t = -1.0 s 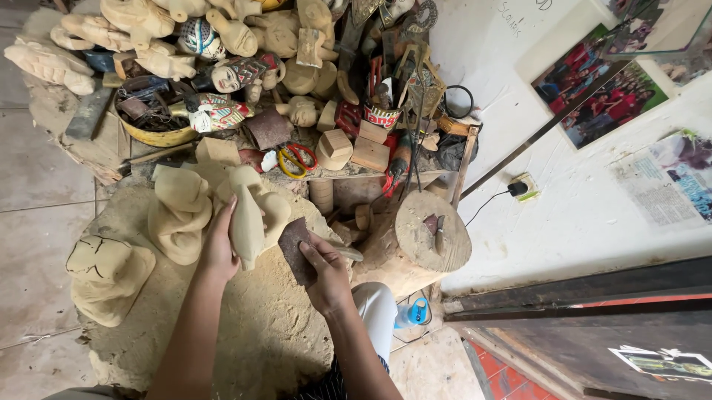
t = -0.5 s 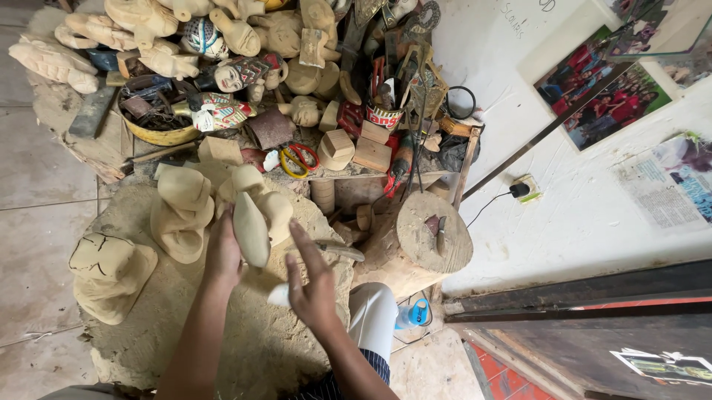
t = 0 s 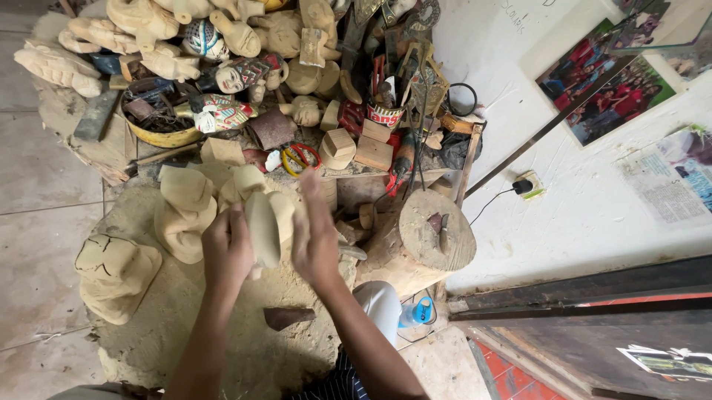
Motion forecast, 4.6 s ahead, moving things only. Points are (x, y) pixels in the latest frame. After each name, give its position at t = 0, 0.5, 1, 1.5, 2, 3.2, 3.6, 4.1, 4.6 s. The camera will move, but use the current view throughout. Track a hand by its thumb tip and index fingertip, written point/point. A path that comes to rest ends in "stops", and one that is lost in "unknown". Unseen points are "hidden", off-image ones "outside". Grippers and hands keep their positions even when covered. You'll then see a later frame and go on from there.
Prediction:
flat pale wooden carving: (261, 231) (270, 233) (277, 222) (287, 243) (274, 241) (265, 251) (284, 234) (277, 243) (251, 233)
left hand: (235, 204)/(247, 236) (241, 204)/(253, 234) (251, 203)/(264, 227) (261, 208)/(263, 200) (254, 209)/(265, 205) (161, 193)/(188, 207) (272, 224)/(270, 200) (251, 214)/(264, 200) (204, 206)/(248, 206)
right hand: (292, 222)/(296, 192) (302, 220)/(306, 187) (303, 229)/(300, 192) (308, 227)/(271, 209) (306, 220)/(297, 201) (283, 253)/(278, 259) (292, 253)/(290, 240) (292, 255)/(286, 248) (314, 239)/(310, 216)

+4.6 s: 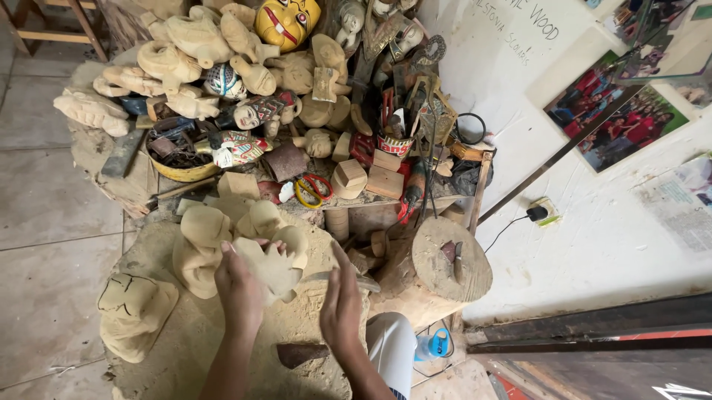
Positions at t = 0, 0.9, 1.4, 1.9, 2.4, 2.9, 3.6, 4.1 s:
flat pale wooden carving: (268, 270) (273, 273) (286, 269) (267, 260) (259, 265) (273, 282) (276, 271) (288, 285)
brown sandpaper piece with white backing: (300, 354) (300, 354) (300, 354) (300, 354) (300, 353) (286, 278) (303, 278) (290, 261)
left hand: (225, 245)/(266, 243) (231, 246)/(267, 244) (276, 263)/(277, 238) (250, 249)/(254, 238) (239, 255)/(242, 244) (255, 256)/(274, 260) (263, 240)/(279, 262) (277, 253)/(292, 249)
right hand: (330, 277)/(326, 253) (316, 270)/(326, 230) (305, 266)/(296, 270) (293, 351)/(293, 320) (305, 349)/(299, 346) (286, 270)/(294, 279) (294, 263)/(298, 282) (290, 254)/(293, 272)

